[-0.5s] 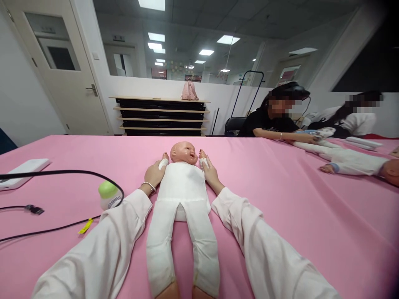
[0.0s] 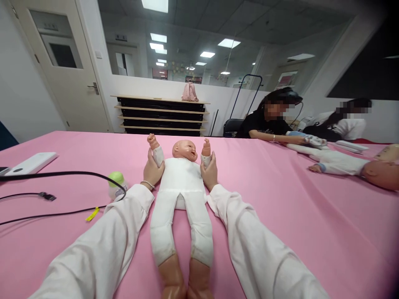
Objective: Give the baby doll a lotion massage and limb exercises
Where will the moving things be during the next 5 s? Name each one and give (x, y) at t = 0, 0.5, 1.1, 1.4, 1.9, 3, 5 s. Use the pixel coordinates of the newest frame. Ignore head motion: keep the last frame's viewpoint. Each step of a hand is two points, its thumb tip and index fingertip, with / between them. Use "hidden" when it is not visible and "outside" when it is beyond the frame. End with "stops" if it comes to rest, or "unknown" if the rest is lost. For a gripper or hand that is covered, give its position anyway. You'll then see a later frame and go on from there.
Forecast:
left hand: (165, 162)/(151, 148) (153, 184)/(161, 170) (152, 183)/(159, 170) (154, 183)/(159, 171) (157, 181)/(159, 168) (163, 163)/(161, 156) (160, 174)/(154, 166)
right hand: (202, 162)/(213, 151) (200, 171)/(198, 173) stops

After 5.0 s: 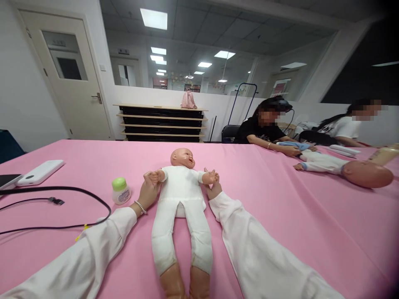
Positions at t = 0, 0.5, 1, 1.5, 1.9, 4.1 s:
left hand: (159, 179)/(154, 172) (165, 167)/(164, 161) (164, 167)/(163, 161) (164, 168)/(164, 160) (164, 169)/(162, 161) (157, 188)/(151, 172)
right hand: (201, 179)/(204, 171) (200, 165)/(201, 157) (199, 167)/(198, 159) (200, 168)/(198, 160) (200, 168)/(199, 162) (203, 181)/(204, 174)

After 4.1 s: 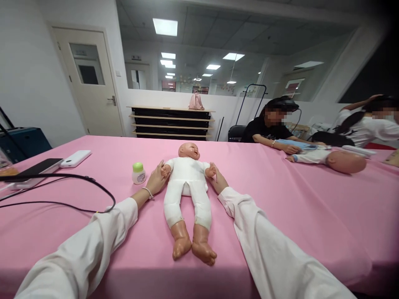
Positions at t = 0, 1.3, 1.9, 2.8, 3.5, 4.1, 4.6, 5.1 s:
left hand: (169, 173)/(164, 161) (173, 157)/(170, 151) (173, 157)/(171, 152) (168, 170)/(158, 159) (168, 174)/(162, 165) (176, 156)/(173, 150) (176, 157)/(176, 154) (175, 158)/(176, 154)
right hand: (208, 170)/(209, 165) (205, 158)/(204, 153) (205, 159)/(204, 153) (213, 177)/(224, 165) (214, 181)/(215, 174) (210, 157)/(214, 151) (207, 159)/(208, 154) (207, 158)/(207, 153)

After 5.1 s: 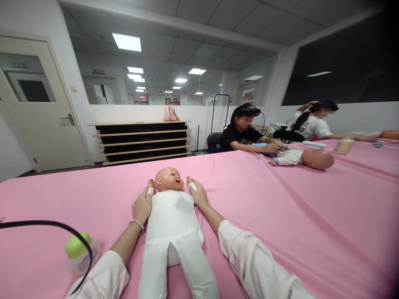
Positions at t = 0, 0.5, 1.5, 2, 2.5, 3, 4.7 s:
right hand: (191, 184)/(190, 177) (192, 185)/(190, 178) (207, 189)/(221, 186) (180, 202)/(170, 194) (191, 193)/(194, 179) (204, 190)/(214, 187) (203, 190)/(209, 188)

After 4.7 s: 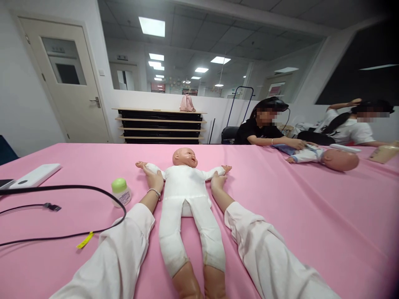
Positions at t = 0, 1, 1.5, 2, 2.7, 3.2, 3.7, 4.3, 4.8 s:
left hand: (159, 171)/(141, 163) (166, 173)/(176, 162) (161, 168)/(149, 157) (155, 170)/(140, 166) (173, 172)/(180, 163) (155, 172)/(139, 169) (154, 168)/(140, 162) (174, 172)/(180, 163) (159, 167)/(146, 156)
right hand: (216, 172)/(222, 172) (199, 174)/(189, 167) (213, 171)/(219, 164) (216, 172)/(225, 170) (198, 173)/(189, 168) unknown

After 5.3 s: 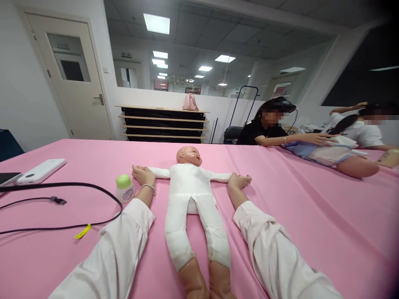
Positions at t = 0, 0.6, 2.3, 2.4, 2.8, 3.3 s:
left hand: (143, 169)/(133, 165) (145, 168)/(135, 164) (144, 164)/(139, 163) (144, 163)/(139, 161) (175, 152)/(176, 146) (194, 171)/(201, 171)
right hand: (234, 176)/(247, 173) (223, 184)/(221, 175) unknown

